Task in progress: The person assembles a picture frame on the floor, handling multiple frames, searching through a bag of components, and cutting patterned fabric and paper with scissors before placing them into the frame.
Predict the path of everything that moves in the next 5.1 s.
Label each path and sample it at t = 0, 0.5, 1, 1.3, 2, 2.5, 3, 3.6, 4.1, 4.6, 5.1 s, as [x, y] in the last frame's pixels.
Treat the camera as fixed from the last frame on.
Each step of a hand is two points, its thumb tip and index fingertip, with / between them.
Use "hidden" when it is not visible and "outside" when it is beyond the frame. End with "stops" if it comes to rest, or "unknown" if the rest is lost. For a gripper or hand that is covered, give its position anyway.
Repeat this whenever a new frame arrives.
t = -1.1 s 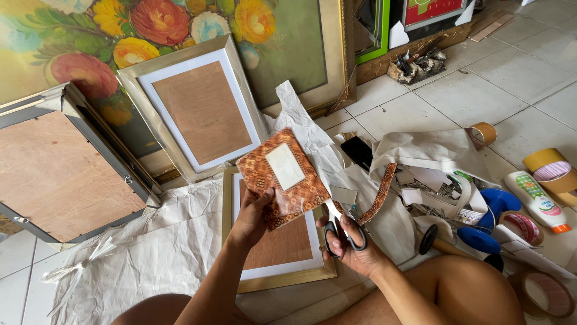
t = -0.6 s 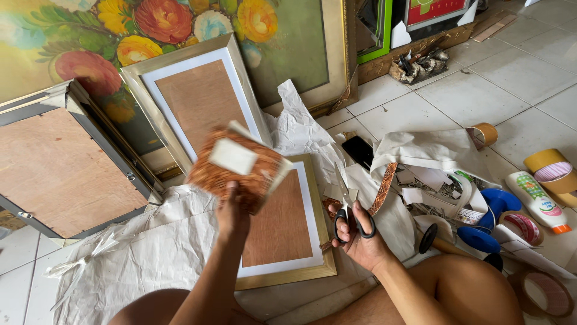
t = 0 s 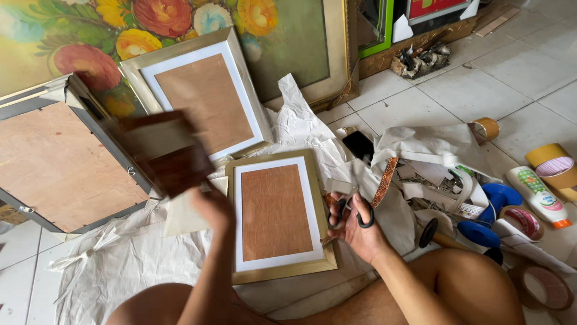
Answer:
black-handled scissors: [350, 202] [375, 205] [352, 207] [348, 201] [328, 208] [345, 201] [348, 198] [355, 198] [370, 192] [353, 198] [326, 216]
brown batik-patterned paper with white label: [168, 153] [334, 191] [329, 196] [314, 197] [316, 203] [311, 211] [321, 217] [319, 213] [328, 224] [316, 214] [267, 193]
left hand: [202, 182]/[209, 179] [275, 197]/[282, 169] [314, 207]/[313, 191] [322, 201]/[315, 193] [335, 202]/[318, 194] [315, 198]/[310, 199] [336, 202]/[329, 213] [319, 187]/[313, 217] [323, 202]/[312, 225] [303, 193]/[302, 218] [251, 187]/[265, 192]
right hand: [357, 193]/[332, 196] [354, 194]/[359, 189] [337, 204]/[354, 190] [328, 206]/[342, 185] [312, 224]/[331, 187] [326, 210]/[336, 190] [322, 205]/[333, 194] [325, 207]/[339, 193] [343, 195]/[354, 186] [323, 209]/[333, 200] [343, 215]/[308, 228]

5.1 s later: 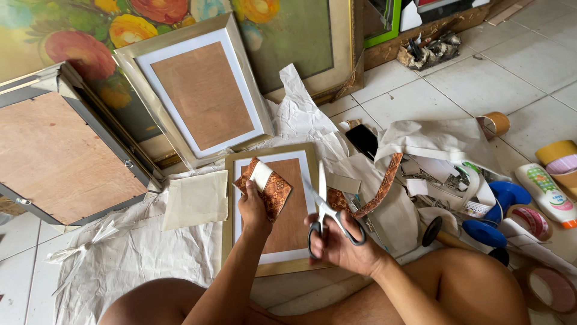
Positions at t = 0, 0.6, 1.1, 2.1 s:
brown batik-patterned paper with white label: [266, 187] [278, 184] [292, 190] [303, 193]
left hand: [249, 181]/[263, 186] [261, 175]/[266, 196] [278, 178]/[276, 200] [290, 179]/[283, 203]
right hand: [343, 211]/[307, 224] [335, 213]/[305, 228] [327, 213]/[325, 232] [330, 207]/[328, 220]

